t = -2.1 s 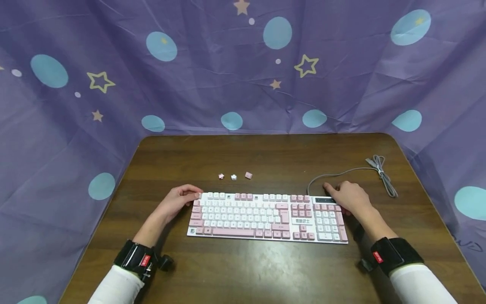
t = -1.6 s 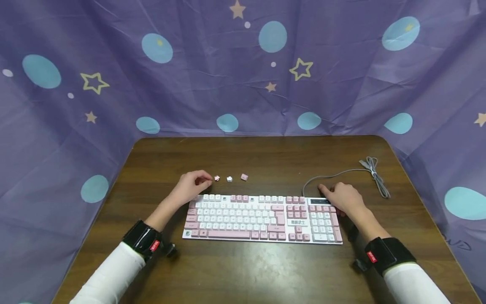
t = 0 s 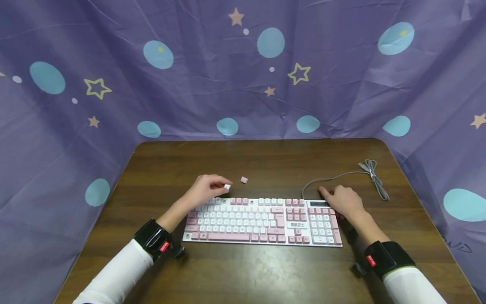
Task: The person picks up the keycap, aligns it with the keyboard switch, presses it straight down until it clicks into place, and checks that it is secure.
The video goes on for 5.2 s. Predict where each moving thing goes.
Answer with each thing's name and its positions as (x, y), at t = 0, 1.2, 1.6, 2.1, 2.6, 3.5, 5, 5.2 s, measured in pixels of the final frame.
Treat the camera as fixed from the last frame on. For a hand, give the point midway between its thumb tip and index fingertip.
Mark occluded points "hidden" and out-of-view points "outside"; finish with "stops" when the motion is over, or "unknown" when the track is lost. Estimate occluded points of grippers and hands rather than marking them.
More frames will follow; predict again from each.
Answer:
white keycap: (227, 187) (225, 199) stops
small pink keycap: (217, 180) (217, 180) (217, 180) (217, 180) (217, 180) hidden (246, 192) (251, 195)
left hand: (224, 187) (221, 200) (222, 200) (222, 198) (219, 199) (230, 176) (243, 193) (248, 195)

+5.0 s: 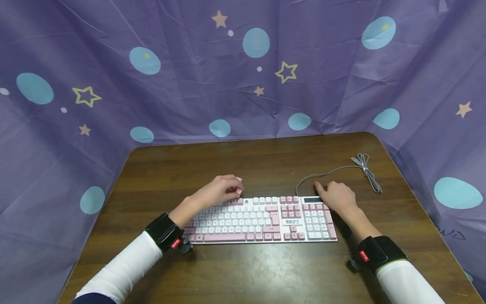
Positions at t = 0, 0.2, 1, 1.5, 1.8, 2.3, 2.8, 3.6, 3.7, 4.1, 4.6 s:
small pink keycap: (238, 192) (244, 195) (248, 199) stops
wider pink keycap: (239, 179) (239, 179) (239, 179) (239, 179) (239, 179) (239, 179) (229, 185) (181, 226) (180, 231) (180, 236) (180, 236)
left hand: (236, 193) (240, 195) (244, 201) (243, 200) (242, 199) (234, 180) (226, 187) (174, 227) (172, 231) (174, 237) (174, 237)

